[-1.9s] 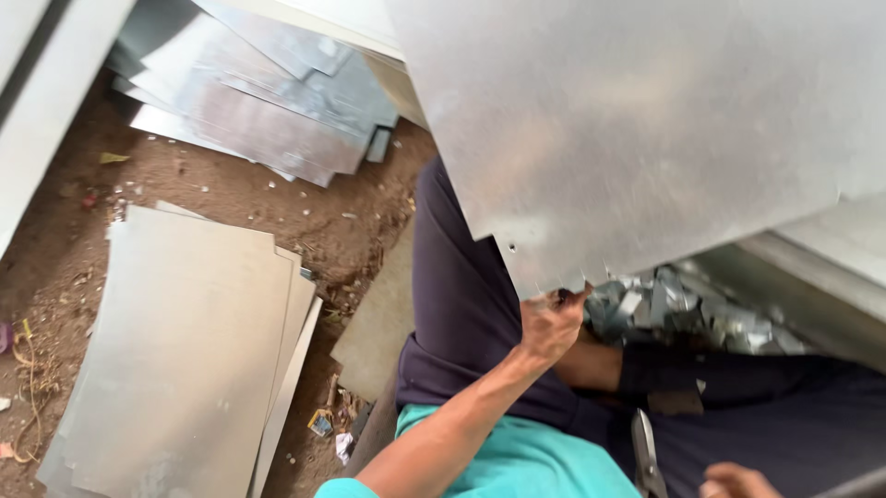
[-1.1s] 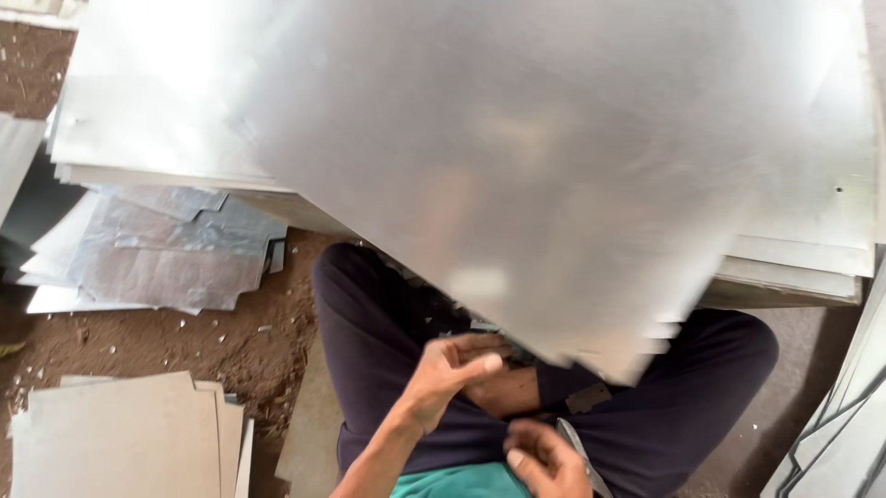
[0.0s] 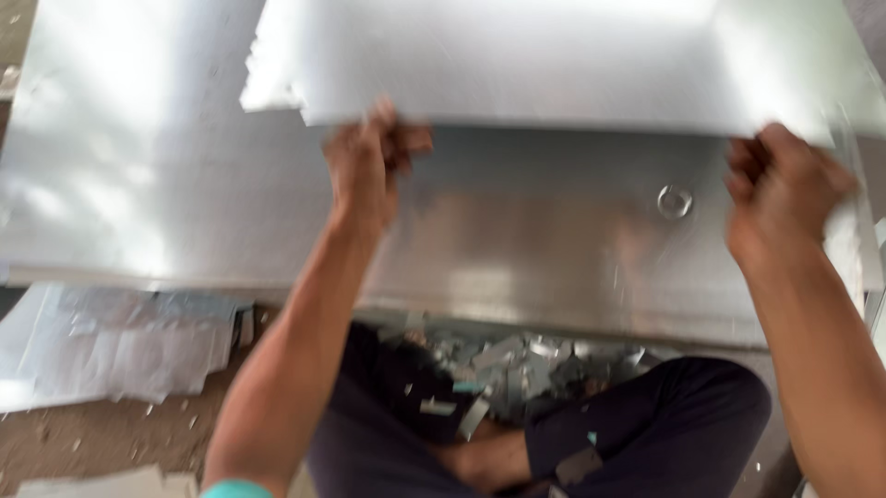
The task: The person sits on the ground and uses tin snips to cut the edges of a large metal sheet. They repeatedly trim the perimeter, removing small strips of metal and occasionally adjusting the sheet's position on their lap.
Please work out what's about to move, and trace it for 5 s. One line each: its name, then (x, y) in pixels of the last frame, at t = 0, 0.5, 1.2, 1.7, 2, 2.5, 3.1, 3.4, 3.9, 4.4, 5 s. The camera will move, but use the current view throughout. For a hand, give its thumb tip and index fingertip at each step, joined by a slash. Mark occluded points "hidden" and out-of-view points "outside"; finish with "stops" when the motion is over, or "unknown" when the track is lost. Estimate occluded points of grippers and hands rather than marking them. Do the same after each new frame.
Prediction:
large metal sheet with round dimple: (429, 208) (429, 208) (475, 146) (498, 113) (487, 98) (514, 262) (556, 293) (569, 304) (584, 316) (580, 315) (572, 313)
small dark metal template: (579, 466) (579, 466) (579, 466) (579, 466) (579, 466) (579, 466) (740, 479) (780, 436) (770, 433) (761, 430) (741, 446)
left hand: (382, 98)/(400, 115) outside (443, 191)/(415, 136) (453, 75)/(426, 22) (452, 49)/outside (465, 213)/(438, 165) (593, 391)/(677, 383) (642, 383)/(728, 379) (640, 392)/(728, 383) (649, 383)/(726, 379) (665, 403)/(734, 381)
right hand: (772, 120)/(773, 140) outside (570, 225)/(602, 176) (583, 119)/(614, 69) (569, 89)/(603, 38) (645, 353)/(640, 323) outside/(768, 492) (783, 447)/(794, 438) (855, 449)/(849, 443) (777, 435)/(778, 430) (695, 439)/(698, 434)

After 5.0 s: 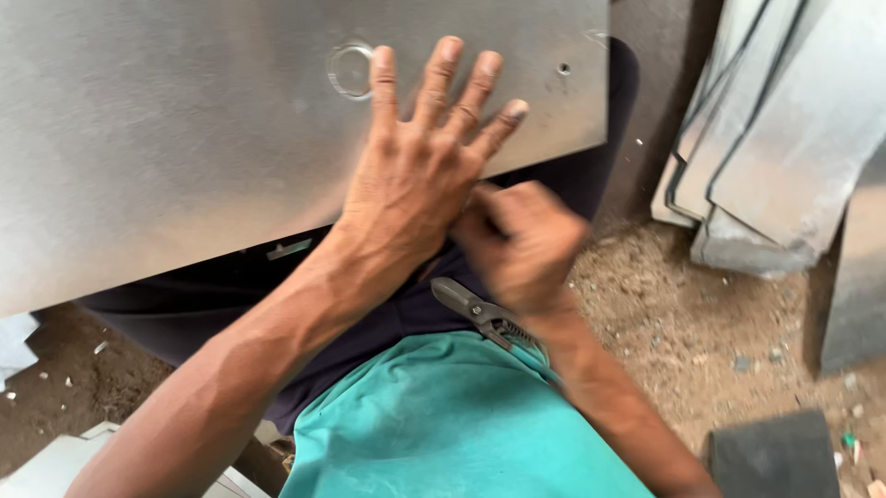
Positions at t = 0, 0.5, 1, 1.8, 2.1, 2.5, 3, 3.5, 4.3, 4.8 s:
large metal sheet with round dimple: (270, 111) (286, 157) (240, 250) (205, 253) (215, 243) (279, 180) (301, 168) (298, 152) (232, 110) outside
tin snips with teal handles: (496, 324) (496, 324) (572, 335) (406, 269) (463, 260) (490, 270) (502, 255) (500, 237) (550, 194) (472, 243)
small dark metal template: (562, 186) (547, 203) stops
left hand: (466, 180)/(526, 112) (502, 244)/(489, 197) (201, 313)/(212, 296) (275, 334)/(289, 312) (278, 306)/(299, 288) (434, 214)/(441, 194) (455, 203)/(453, 184) (452, 209)/(458, 198) (432, 222)/(433, 228) (396, 92)/(412, 97)
right hand: (495, 209)/(499, 200) (559, 352)/(557, 297) (585, 362)/(568, 345) (472, 303)/(454, 292) (518, 302)/(489, 289) (481, 358)/(457, 311) (490, 322)/(470, 301) (474, 297)/(464, 285) (563, 260)/(557, 254) (490, 299)/(487, 292)

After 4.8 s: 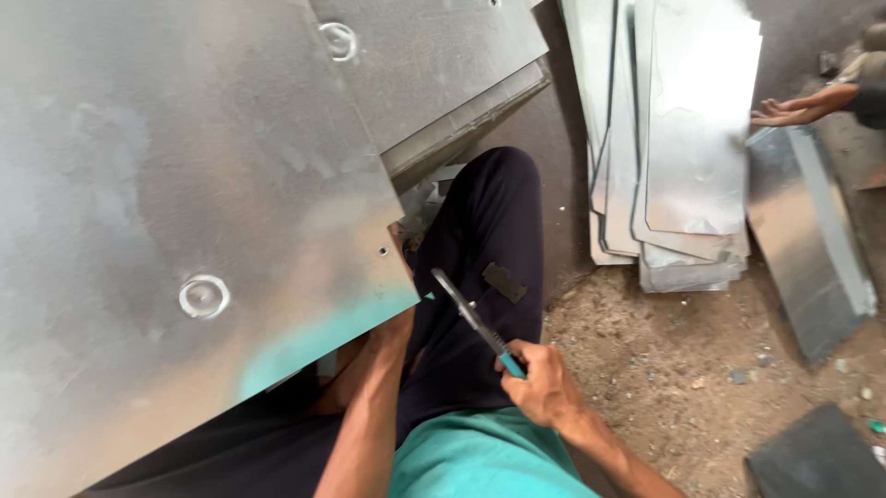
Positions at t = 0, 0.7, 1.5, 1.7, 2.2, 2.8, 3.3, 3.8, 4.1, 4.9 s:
large metal sheet with round dimple: (180, 208) (144, 239) (242, 230) (245, 236) (179, 339) (193, 336) (192, 336) (195, 331) (156, 354) (217, 280)
tin snips with teal handles: (480, 326) (544, 294) (478, 296) (476, 292) (510, 324) (392, 327) (376, 338) (438, 331) (463, 322) (463, 303)
left hand: (397, 225)/(409, 224) (348, 307)/(363, 289) (451, 250)/(456, 238) (452, 239)/(457, 231) (283, 369)/(294, 366) (285, 388)/(274, 374) (296, 388)/(286, 373) (291, 393)/(275, 378) (282, 366)/(291, 344) (221, 375)/(249, 346)
right hand: (508, 372)/(504, 367) (532, 367)/(519, 354) (467, 367)/(449, 353) (460, 358)/(445, 351) (549, 366)/(528, 344) (429, 351)/(413, 334) (414, 345)/(412, 344) (486, 357)/(484, 354) (501, 383)/(479, 369) (481, 368)/(471, 368)

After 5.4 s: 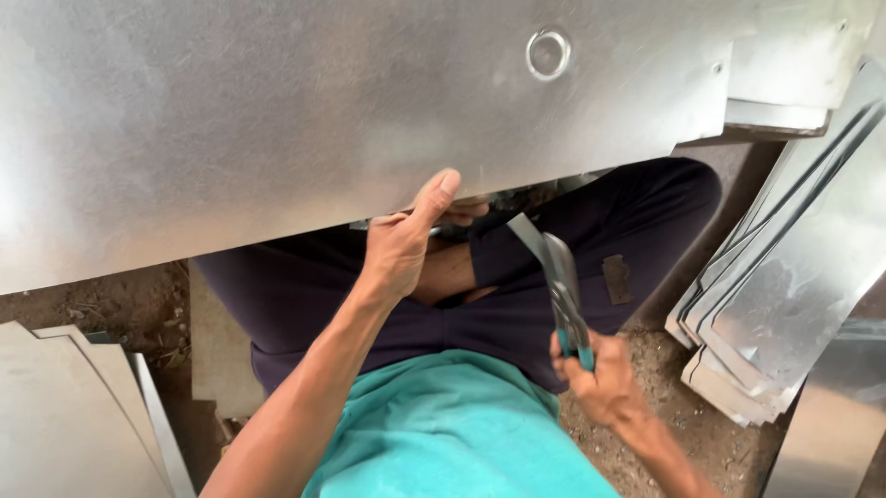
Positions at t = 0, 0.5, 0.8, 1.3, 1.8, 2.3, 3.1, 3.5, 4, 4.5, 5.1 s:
large metal sheet with round dimple: (346, 111) (338, 106) (349, 112) (324, 107) (292, 89) (326, 128) (140, 208) (139, 240) (125, 241) (144, 228) (104, 205)
tin snips with teal handles: (566, 304) (534, 231) (549, 231) (541, 235) (590, 220) (556, 257) (335, 316) (268, 287) (346, 255) (389, 258) (470, 302)
left hand: (448, 183)/(465, 179) (445, 183)/(460, 185) (440, 191)/(448, 187) (525, 182)/(527, 187) (528, 150)/(526, 156) (492, 260)/(477, 188) (236, 243)/(248, 218) (213, 270)/(240, 254) (299, 233)/(300, 212) (381, 220)/(385, 187) (376, 173)/(377, 157)
right hand: (571, 367)/(555, 360) (584, 315)/(559, 290) (604, 294)/(591, 296) (481, 319)/(472, 302) (607, 298)/(609, 294) (548, 319)/(539, 309) (462, 339)/(437, 318) (432, 293)/(414, 282) (467, 295)/(450, 278) (407, 342)/(401, 338) (529, 342)/(535, 335)

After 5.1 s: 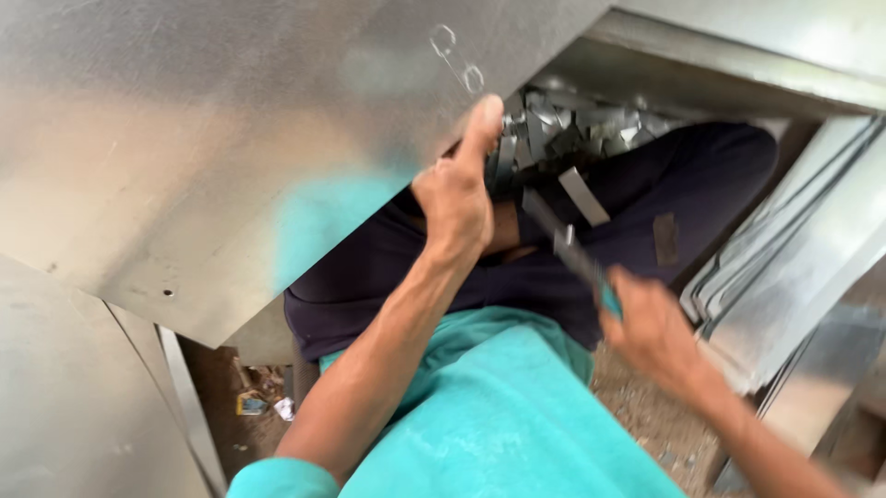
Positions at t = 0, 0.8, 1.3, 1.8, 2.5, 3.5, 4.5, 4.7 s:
large metal sheet with round dimple: (235, 125) (223, 117) (417, 41) (346, 27) outside (430, 22) (512, 63) (523, 61)
tin snips with teal handles: (572, 252) (568, 262) (568, 262) (568, 262) (568, 262) (547, 298) (628, 249) (622, 245)
small dark metal template: (666, 238) (666, 238) (634, 160) hidden hidden (616, 254) stops
left hand: (494, 112)/(484, 100) (136, 297)/(144, 294) (498, 168)/(505, 196) (499, 167)/(491, 164) (498, 137)/(505, 144) (517, 139)/(519, 142) (634, 171)/(619, 163) (653, 167)/(641, 162)
right hand: (605, 304)/(611, 298) (666, 130)/(676, 125) (648, 155)/(677, 132) (613, 183)/(582, 172) (649, 55)/(648, 25) (590, 363)/(608, 339) (594, 333)/(576, 309) (574, 326)/(562, 315)

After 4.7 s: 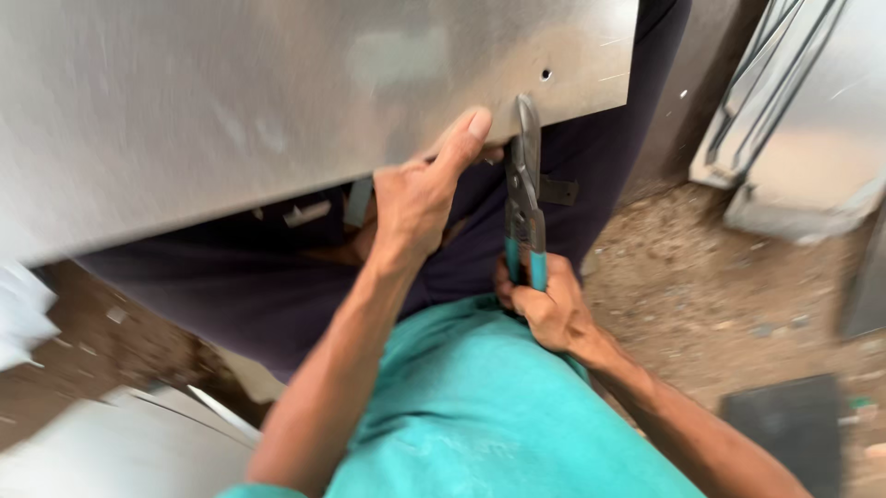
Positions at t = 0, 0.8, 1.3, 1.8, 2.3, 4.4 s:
large metal sheet with round dimple: (291, 90) (119, 205) (116, 202) (97, 189) (82, 183) hidden
tin snips with teal handles: (525, 201) (377, 267) (338, 258) (321, 259) (262, 276) (442, 238)
left hand: (488, 125)/(490, 115) (204, 303)/(223, 291) (188, 297)/(206, 297) (187, 304)/(206, 305) (224, 306)/(235, 308) unknown
right hand: (518, 296)/(505, 288) (460, 310)/(423, 272) (415, 288)/(402, 277) (394, 288)/(399, 280) (355, 298)/(345, 288) (480, 292)/(471, 291)

